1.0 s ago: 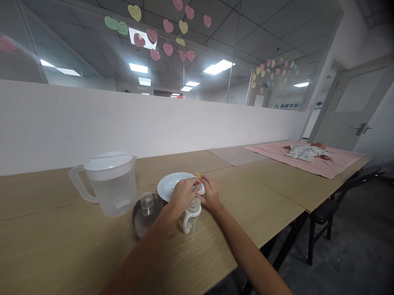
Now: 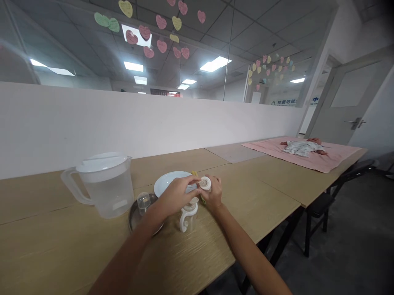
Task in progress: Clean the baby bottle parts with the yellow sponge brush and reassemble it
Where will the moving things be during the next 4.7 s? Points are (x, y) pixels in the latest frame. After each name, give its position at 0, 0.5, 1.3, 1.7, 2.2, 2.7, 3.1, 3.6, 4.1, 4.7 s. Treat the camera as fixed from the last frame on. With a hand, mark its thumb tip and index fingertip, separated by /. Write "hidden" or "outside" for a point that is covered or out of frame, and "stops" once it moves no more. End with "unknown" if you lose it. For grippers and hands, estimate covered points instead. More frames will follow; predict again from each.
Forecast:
clear baby bottle with white handles: (190, 216) (190, 213) (183, 213) stops
white bottle collar ring: (205, 184) (205, 187) (192, 197) (188, 198) (186, 199) (189, 202) (191, 201) (189, 200) stops
clear silicone nipple: (204, 183) (206, 180) (195, 193) (191, 191) stops
left hand: (199, 191)/(204, 184) (191, 213)/(196, 192) (186, 210)/(195, 189) (186, 210)/(194, 186) (188, 207)/(193, 187) (195, 197)/(190, 183) (198, 196)/(187, 193) (197, 197)/(189, 199) (190, 200)/(195, 188) (192, 203)/(193, 180)
right hand: (198, 185)/(203, 178) (201, 186)/(204, 187) (189, 202)/(197, 189) (187, 202)/(191, 191) (188, 204)/(189, 190) (185, 207)/(191, 188) (186, 207)/(191, 189) (186, 206)/(192, 188) (185, 206)/(192, 183) (185, 206)/(191, 184)

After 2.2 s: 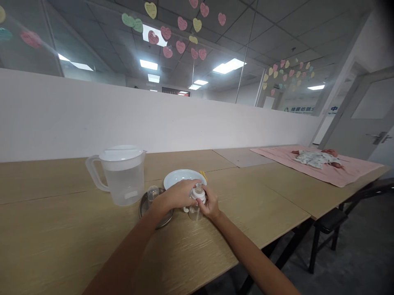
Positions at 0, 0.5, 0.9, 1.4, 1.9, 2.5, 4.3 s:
left hand: (198, 202)/(204, 185) (205, 194)/(201, 180) (207, 193)/(197, 190) (207, 194)/(198, 195) (201, 196)/(206, 185) (203, 199)/(203, 177) unknown

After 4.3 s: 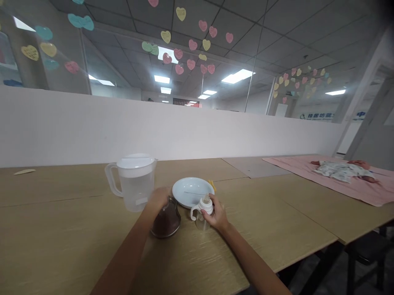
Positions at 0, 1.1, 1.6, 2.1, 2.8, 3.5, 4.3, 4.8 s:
right hand: (202, 211)/(206, 197) (201, 208)/(208, 195) (202, 208)/(210, 188) stops

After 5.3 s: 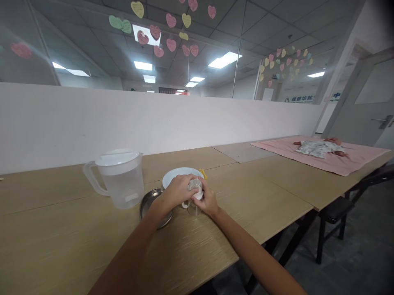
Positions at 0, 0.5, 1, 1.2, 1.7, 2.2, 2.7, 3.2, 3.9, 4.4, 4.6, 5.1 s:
clear bottle cap: (195, 187) (195, 187) (193, 186) (193, 185) (194, 185) (194, 184) (194, 185) (193, 184) (180, 168) (184, 186) hidden hidden
left hand: (197, 189)/(199, 180) (195, 189)/(199, 182) (194, 190)/(198, 177) (194, 190)/(198, 178) (194, 191)/(199, 177) (195, 188)/(199, 174) (198, 190)/(198, 178) (198, 186)/(197, 179) (181, 174)/(185, 161) (179, 189)/(190, 180) (193, 188)/(199, 179) (199, 190)/(196, 183)

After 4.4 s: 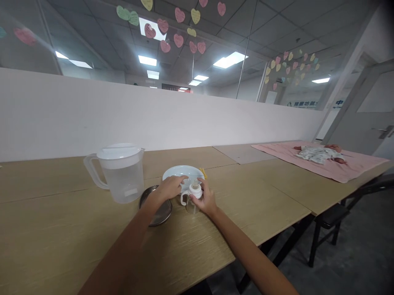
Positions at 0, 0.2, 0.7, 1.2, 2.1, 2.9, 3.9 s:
white bottle collar ring: (196, 191) (196, 192) (196, 193) (196, 194) (196, 191) (190, 171) (177, 163)
clear silicone nipple: (196, 185) (197, 185) (196, 185) hidden hidden (187, 168) (173, 162)
left hand: (180, 187)/(190, 178) (194, 186)/(200, 177) (200, 189)/(197, 181) (199, 185)/(190, 185) (199, 180)/(189, 189) (188, 168)/(186, 169) (175, 162)/(175, 161)
right hand: (191, 195)/(197, 180) (191, 195)/(198, 179) (191, 196)/(197, 180) (191, 197)/(197, 181) (190, 196)/(198, 179) (193, 193)/(194, 186) (211, 161)/(207, 163)

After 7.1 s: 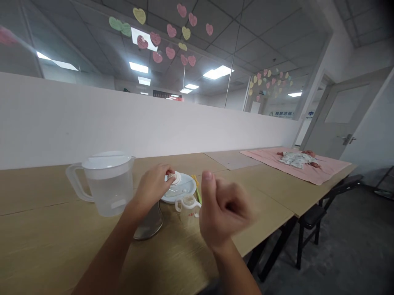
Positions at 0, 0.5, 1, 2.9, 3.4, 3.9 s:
white bottle collar ring: (175, 178) (190, 175) (201, 182) (181, 193) stops
clear silicone nipple: (172, 176) (186, 176) (194, 182) hidden hidden hidden
clear plastic pitcher with white lid: (110, 184) (110, 184) (110, 184) (109, 177) (124, 172) (138, 168)
left hand: (174, 176)/(174, 175) (187, 177)/(187, 175) (198, 181)/(198, 178) (128, 165)/(77, 142) unknown
right hand: (201, 181)/(212, 216) (197, 169)/(184, 171) (202, 172)/(195, 180) (191, 185)/(190, 186) (194, 185)/(192, 187) (195, 187)/(192, 187)

